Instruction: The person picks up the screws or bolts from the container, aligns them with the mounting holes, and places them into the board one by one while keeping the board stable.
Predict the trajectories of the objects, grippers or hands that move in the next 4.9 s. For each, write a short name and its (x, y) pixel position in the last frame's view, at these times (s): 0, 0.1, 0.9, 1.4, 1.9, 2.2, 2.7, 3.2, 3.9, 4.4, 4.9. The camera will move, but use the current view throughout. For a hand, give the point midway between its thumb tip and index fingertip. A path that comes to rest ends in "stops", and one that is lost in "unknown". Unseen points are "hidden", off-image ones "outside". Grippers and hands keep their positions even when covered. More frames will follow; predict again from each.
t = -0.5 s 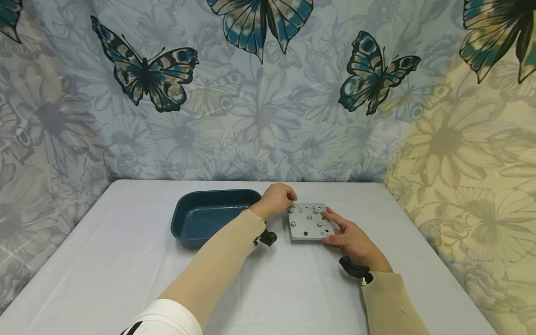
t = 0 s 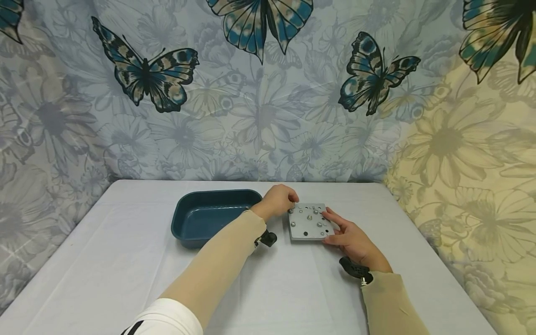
left hand: (303, 204) (303, 204) (304, 199) (278, 185) (256, 203) (255, 211) (261, 214) (261, 218) (259, 222) (264, 208) (262, 205)

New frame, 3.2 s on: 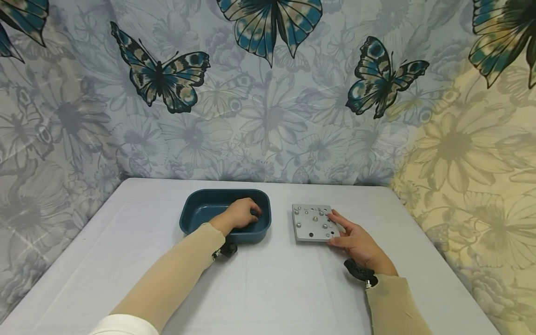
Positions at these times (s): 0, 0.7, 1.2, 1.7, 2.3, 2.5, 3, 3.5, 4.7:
small silver screw: hidden (255, 215) (260, 213) (259, 205) (278, 196) (288, 196) (307, 201) (312, 204) hidden
left hand: (267, 219) (265, 222) (270, 208) (268, 205) (287, 196) (296, 195) (317, 200) (322, 202) (316, 198)

